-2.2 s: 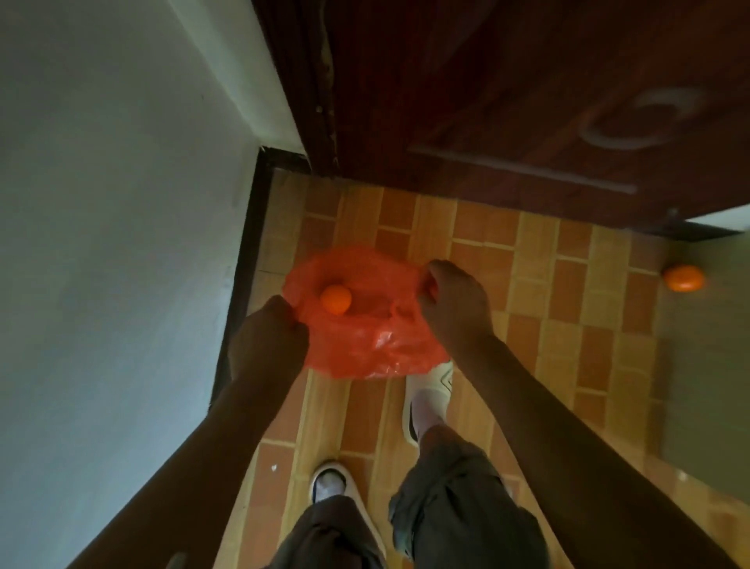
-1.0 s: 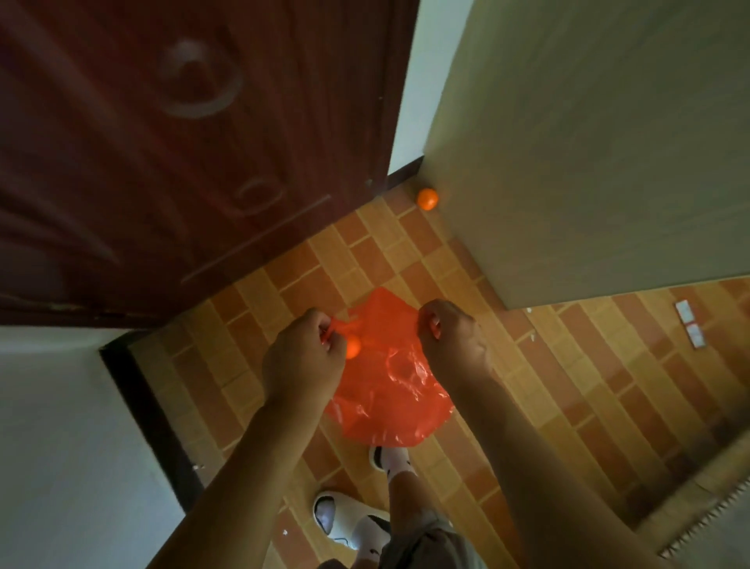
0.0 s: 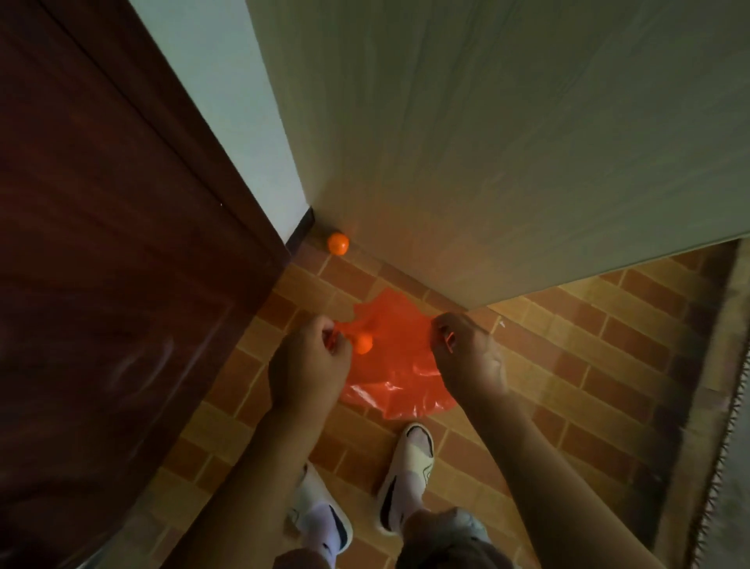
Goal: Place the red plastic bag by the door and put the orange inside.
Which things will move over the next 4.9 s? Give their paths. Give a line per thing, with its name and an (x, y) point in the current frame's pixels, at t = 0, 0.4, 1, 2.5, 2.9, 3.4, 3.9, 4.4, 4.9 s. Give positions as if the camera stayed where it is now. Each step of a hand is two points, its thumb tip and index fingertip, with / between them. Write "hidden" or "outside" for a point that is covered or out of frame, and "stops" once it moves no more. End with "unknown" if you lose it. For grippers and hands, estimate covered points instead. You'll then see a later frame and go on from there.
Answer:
red plastic bag: (395, 358) (403, 333) (384, 332) (386, 331) (381, 333) (382, 334) (384, 339) (379, 316) (385, 323)
orange: (362, 343) (373, 303) (368, 316) (376, 319) stops
left hand: (342, 330)/(337, 327) (365, 294)/(360, 293) (362, 290)/(365, 264) (374, 297)/(374, 270) (366, 336)/(374, 304) (367, 320)/(364, 298) (363, 340)/(366, 305) (360, 326)/(353, 295) (367, 325)/(356, 303)
right hand: (437, 336)/(432, 329) (437, 315)/(435, 306) (393, 326)/(384, 295) (393, 339)/(402, 319) (389, 326)/(400, 299) (370, 347)/(378, 316) (373, 378)/(375, 350) (378, 339)/(378, 308) (397, 353)/(394, 336)

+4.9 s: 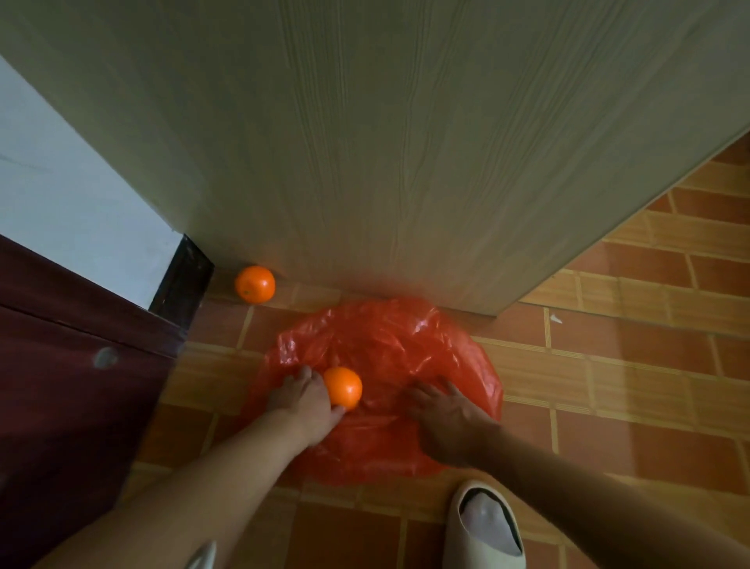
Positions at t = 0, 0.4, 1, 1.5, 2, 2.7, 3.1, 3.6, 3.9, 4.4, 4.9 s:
red plastic bag: (375, 387) (396, 389) (384, 389) (380, 391) (366, 408) (366, 408) (366, 408) (374, 392) (376, 391) (375, 393) (367, 394)
orange: (255, 284) (255, 284) (255, 284) (255, 284) (255, 284) (259, 276) (307, 310) (403, 383) (398, 401) stops
left hand: (344, 403)/(315, 370) (353, 391)/(326, 370) (315, 434)/(312, 370) (326, 391)/(320, 355) (283, 387)/(268, 362) (195, 420)/(179, 389) (261, 377)/(248, 349) (352, 358)/(344, 328) (351, 358)/(343, 328) (323, 374)/(314, 333) (259, 393)/(253, 388)
right hand: (418, 436)/(401, 404) (455, 443)/(430, 417) (429, 358)/(413, 321) (416, 366)/(401, 314) (320, 345)/(310, 299) (253, 305)/(239, 293) (326, 333)/(296, 295) (411, 407)/(393, 354) (425, 390)/(411, 347) (420, 369)/(413, 335) (412, 335)/(406, 328)

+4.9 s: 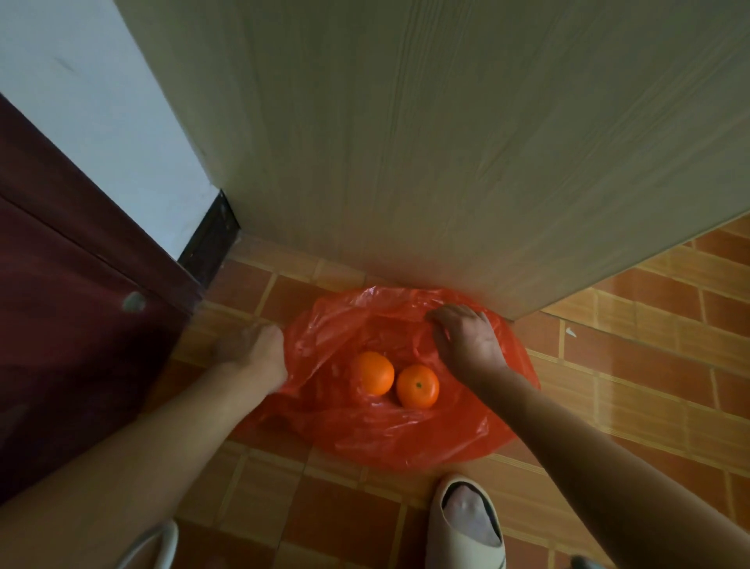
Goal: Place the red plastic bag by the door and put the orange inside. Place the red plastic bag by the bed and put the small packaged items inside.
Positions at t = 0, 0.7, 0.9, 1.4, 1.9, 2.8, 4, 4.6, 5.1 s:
red plastic bag: (387, 378) (398, 379) (398, 379) (400, 377) (407, 376) hidden hidden hidden hidden
orange: (371, 374) (371, 374) (371, 374) (371, 374) (371, 374) (673, 430) hidden hidden hidden
orange: (417, 386) (417, 386) (417, 386) (417, 386) (417, 386) outside hidden hidden hidden
left hand: (281, 361)/(275, 355) (290, 359)/(296, 344) (295, 348)/(304, 333) (318, 331)/(324, 324) (339, 318)/(338, 310) unknown
right hand: (437, 325)/(432, 319) (420, 368)/(419, 352) (401, 378)/(402, 352) (392, 388)/(403, 373) (424, 334)/(415, 329) unknown

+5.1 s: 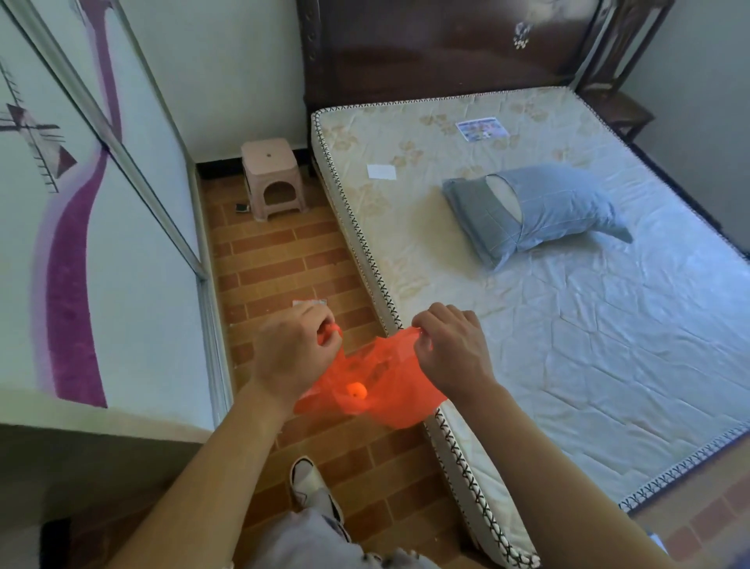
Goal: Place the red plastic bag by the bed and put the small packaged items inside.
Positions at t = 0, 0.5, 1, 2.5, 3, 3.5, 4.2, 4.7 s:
red plastic bag: (377, 381) (352, 316) (336, 262) (287, 305) (285, 318) (290, 327) (290, 332) (293, 339)
orange: (338, 407) (317, 340) (300, 288) hidden hidden hidden hidden hidden
orange: (355, 393) (339, 328) (320, 280) hidden hidden hidden hidden (279, 315)
left hand: (334, 329)/(328, 327) (307, 278)/(304, 274) (276, 252)/(272, 251) (267, 304)/(266, 300) (263, 299)/(258, 302) (264, 318)/(265, 316) (289, 316)/(282, 312) (261, 331)/(263, 331)
right hand: (428, 338)/(418, 330) (391, 276)/(382, 272) (367, 225)/(357, 222) (298, 290)/(295, 288) (303, 302)/(295, 292) (309, 318)/(301, 310) (293, 321)/(281, 301) (313, 339)/(295, 323)

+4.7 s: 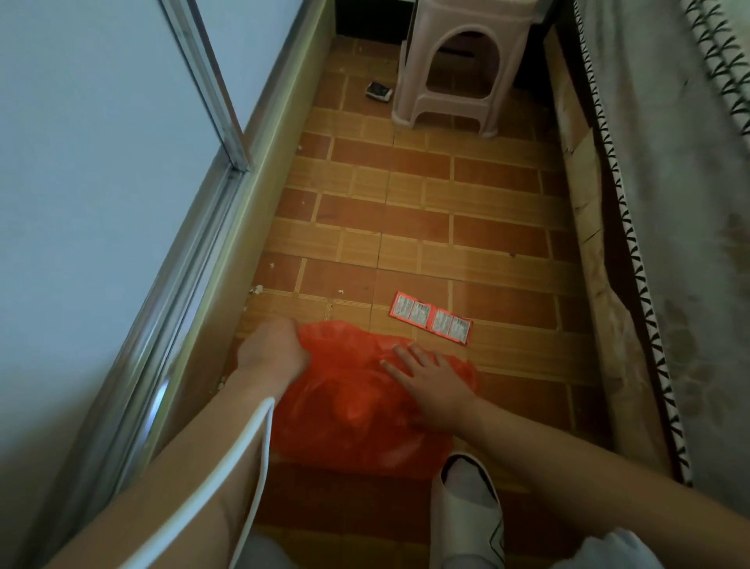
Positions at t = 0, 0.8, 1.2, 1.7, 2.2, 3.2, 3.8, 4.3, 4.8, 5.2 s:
red plastic bag: (363, 401) (356, 395) (362, 404) (355, 367) (362, 368) (336, 384) (335, 387) (340, 385) (345, 363) (349, 372)
left hand: (294, 350)/(298, 350) (337, 365)/(348, 350) (307, 355)/(324, 352) (260, 318)/(269, 293) (328, 376)/(332, 335) (275, 375)/(283, 341) (324, 378)/(334, 343) (301, 340)/(294, 303) (313, 344)/(312, 309) (310, 394)/(311, 333)
right hand: (408, 418)/(385, 355) (348, 456)/(331, 393) (366, 504)/(334, 448) (380, 446)/(357, 396) (349, 469)/(336, 415) (394, 320)/(378, 304) (359, 412)/(345, 351) (403, 473)/(378, 434) (372, 402)/(359, 368) (366, 498)/(341, 457)

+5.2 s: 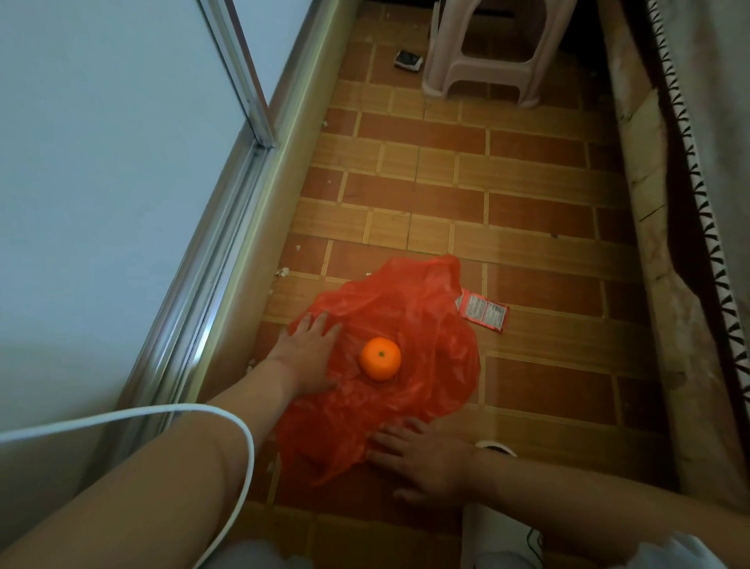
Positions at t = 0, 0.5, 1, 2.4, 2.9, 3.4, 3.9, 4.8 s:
pair of red-edged sachets: (478, 310) (480, 290) (484, 294) (521, 303) (427, 316) (372, 317) (363, 327) (346, 342)
left hand: (339, 380)/(340, 318) (372, 324)/(365, 307) (406, 336)/(408, 312) (451, 316)/(454, 279) (409, 321)/(402, 318) (372, 325)/(351, 326) (366, 319)/(360, 317) (311, 327)/(315, 323)
right hand: (397, 487)/(371, 445) (466, 330)/(462, 320) (467, 322)/(475, 288) (472, 326)/(459, 329) (412, 331)/(415, 319) (396, 318)/(406, 295) (377, 331)/(380, 323) (368, 331)/(364, 326)

